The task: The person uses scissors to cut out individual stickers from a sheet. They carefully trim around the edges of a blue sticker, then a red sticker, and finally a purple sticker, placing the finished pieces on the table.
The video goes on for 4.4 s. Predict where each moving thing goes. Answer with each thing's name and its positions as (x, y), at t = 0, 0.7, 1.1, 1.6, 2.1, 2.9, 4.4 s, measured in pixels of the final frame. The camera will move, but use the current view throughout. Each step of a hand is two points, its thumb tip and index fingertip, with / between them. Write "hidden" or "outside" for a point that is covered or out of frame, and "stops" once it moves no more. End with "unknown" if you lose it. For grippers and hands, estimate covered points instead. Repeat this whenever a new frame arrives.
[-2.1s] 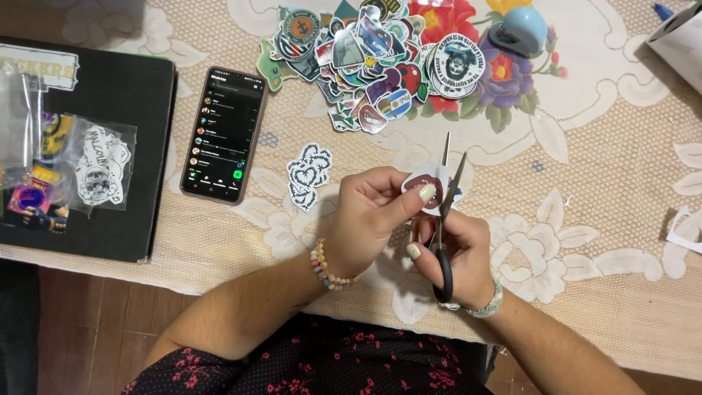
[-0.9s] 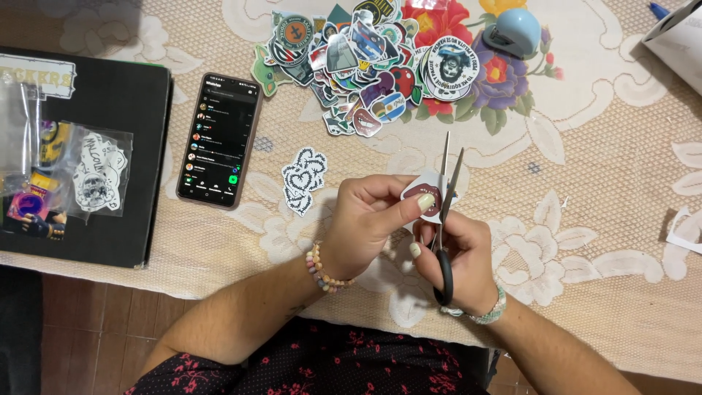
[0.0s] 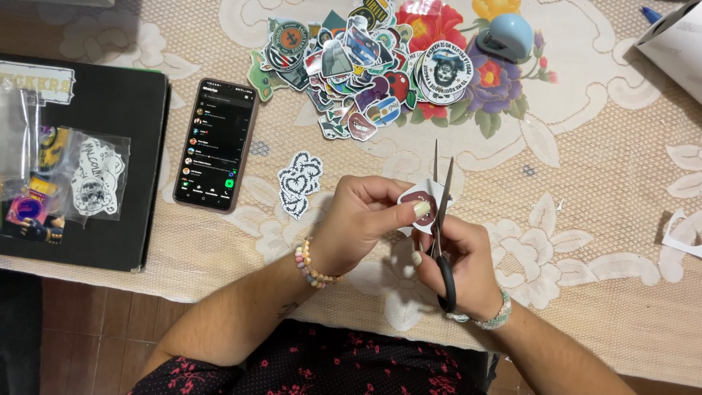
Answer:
left hand: (431, 213)/(428, 214) (430, 210)/(427, 209) (421, 208)/(418, 207) (424, 200)/(427, 196) (429, 209)/(429, 210) (427, 208)/(425, 209) (416, 216)/(408, 219)
right hand: (408, 251)/(425, 254) (408, 252)/(423, 256) (410, 256)/(425, 260) (406, 246)/(421, 254) (411, 246)/(425, 249) (411, 247)/(425, 252) (415, 267)/(427, 268)

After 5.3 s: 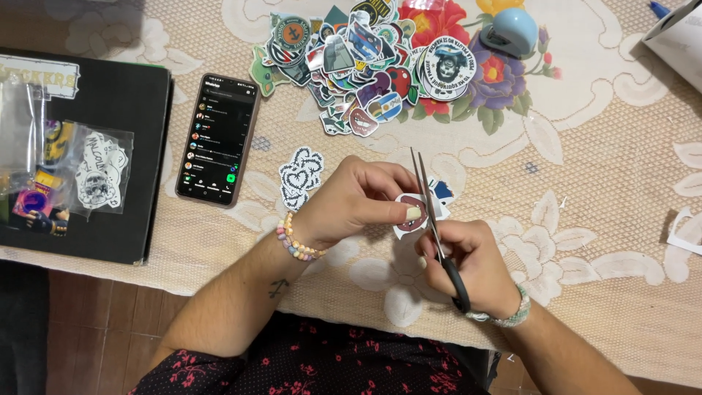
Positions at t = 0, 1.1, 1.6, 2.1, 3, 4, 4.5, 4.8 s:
red lips sticker: (410, 212) (423, 200) (421, 202) (415, 204) (410, 205) (414, 200) (412, 197) (409, 191)
left hand: (415, 217)/(410, 214) (426, 205)/(426, 199) (428, 209)/(425, 203) (419, 212)/(416, 206) (419, 214)/(414, 210) (430, 203)/(426, 198) (425, 199)/(421, 192) (423, 196)/(417, 196)
right hand: (414, 261)/(428, 265) (411, 243)/(424, 245) (412, 248)/(427, 248) (413, 256)/(426, 259) (415, 259)/(427, 264) (409, 246)/(423, 249) (411, 249)/(427, 255) (412, 251)/(424, 256)

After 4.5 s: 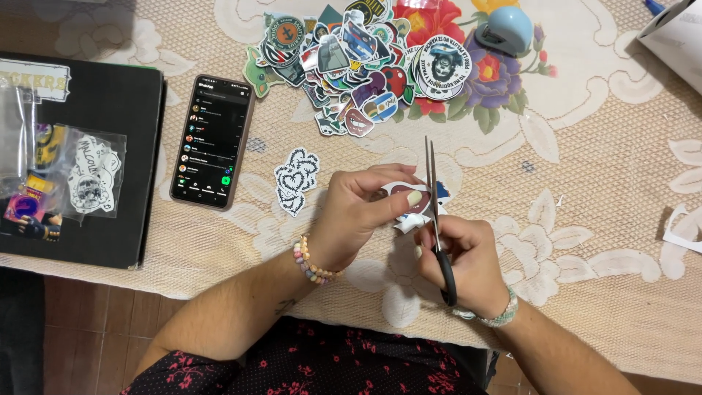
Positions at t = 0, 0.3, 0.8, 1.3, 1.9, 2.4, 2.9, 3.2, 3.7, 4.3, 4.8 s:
red lips sticker: (408, 197) (406, 191) (410, 180) (411, 187) (414, 187) (417, 190) (415, 188) (414, 187) (414, 186) (412, 182) (410, 182)
left hand: (421, 199)/(418, 192) (420, 196)/(413, 196) (425, 193)/(422, 192) (420, 199)/(418, 208) (425, 196)/(421, 220) (430, 201)/(425, 224) (431, 199)/(426, 222) (431, 197)/(426, 220) (433, 195)/(427, 217) (416, 186)/(418, 195) (417, 186)/(417, 187)
right hand: (408, 249)/(424, 254) (409, 251)/(422, 256) (408, 251)/(420, 254) (403, 245)/(416, 248) (402, 240)/(417, 242) (406, 235)/(420, 241) (406, 239)/(420, 242) (406, 239)/(420, 241) (405, 237)/(420, 241) (400, 247)/(413, 250) (400, 249)/(413, 254)

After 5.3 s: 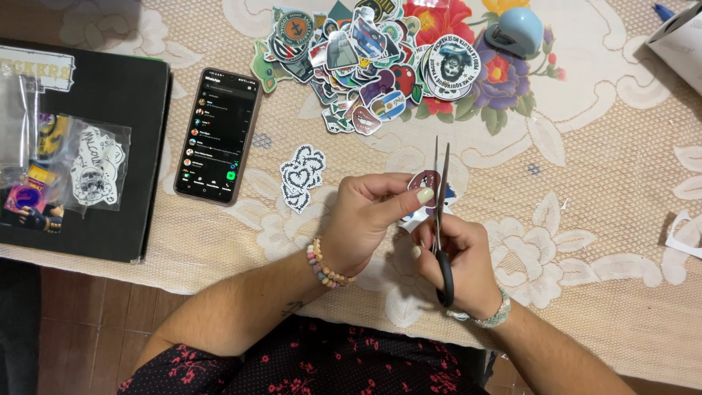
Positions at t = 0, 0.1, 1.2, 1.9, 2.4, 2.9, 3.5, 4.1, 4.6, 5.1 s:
left hand: (432, 194)/(430, 193) (435, 196)/(433, 195) (432, 196)/(428, 197) (435, 195)/(432, 200) (436, 201)/(434, 205) (439, 205)/(436, 207) (437, 201)/(436, 202) (431, 192)/(430, 189) (422, 185)/(424, 182) (414, 175)/(416, 174)
right hand: (410, 248)/(424, 250) (410, 248)/(424, 250) (410, 248)/(423, 251) (412, 245)/(424, 250) (415, 241)/(426, 245) (417, 238)/(429, 241) (418, 238)/(430, 242) (418, 237)/(430, 242) (418, 240)/(429, 245) (413, 245)/(425, 252)

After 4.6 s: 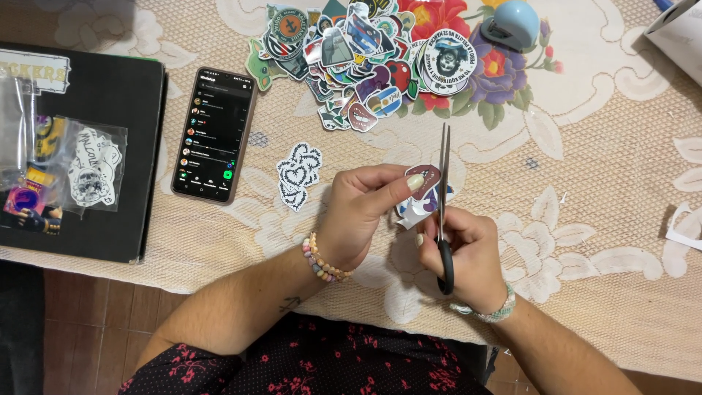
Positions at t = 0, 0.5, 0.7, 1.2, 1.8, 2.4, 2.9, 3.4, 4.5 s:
black-handled scissors: (441, 211) (437, 215) (434, 218) (434, 219) (439, 215) (439, 215) (449, 210) (474, 191) (478, 182)
red lips sticker: (421, 179) (413, 175) (410, 173) (411, 170) (416, 183) (416, 180) (415, 178) (413, 176) (402, 159)
left hand: (418, 181)/(420, 178) (409, 171)/(412, 170) (406, 168)/(407, 167) (412, 167)/(416, 168) (427, 192)/(422, 192) (427, 191)/(422, 189) (429, 188)/(423, 187) (423, 183)/(420, 182) (415, 169)/(411, 165)
right hand: (415, 236)/(426, 241) (410, 242)/(422, 248) (410, 245)/(421, 251) (409, 247)/(420, 252) (412, 240)/(423, 244) (413, 240)/(425, 246) (424, 235)/(435, 239) (429, 209)/(451, 210) (425, 197)/(448, 199)

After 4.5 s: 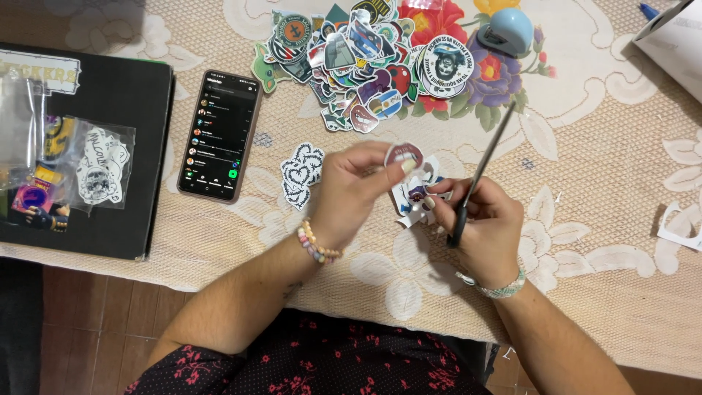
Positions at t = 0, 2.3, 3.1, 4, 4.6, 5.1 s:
black-handled scissors: (476, 181) outside (646, 226) outside (466, 190) (478, 188)
white paper offcut: (434, 195) (696, 227) stops
left hand: (416, 168)/(412, 163) (362, 126)/(358, 114) (431, 202)/(425, 184) (416, 183)/(413, 178) (412, 200)/(411, 179) (417, 195)/(413, 186)
right hand: (425, 196)/(448, 197) outside (615, 250)/(626, 239) outside/(692, 245) (442, 219)/(455, 210) (446, 207)/(463, 202)

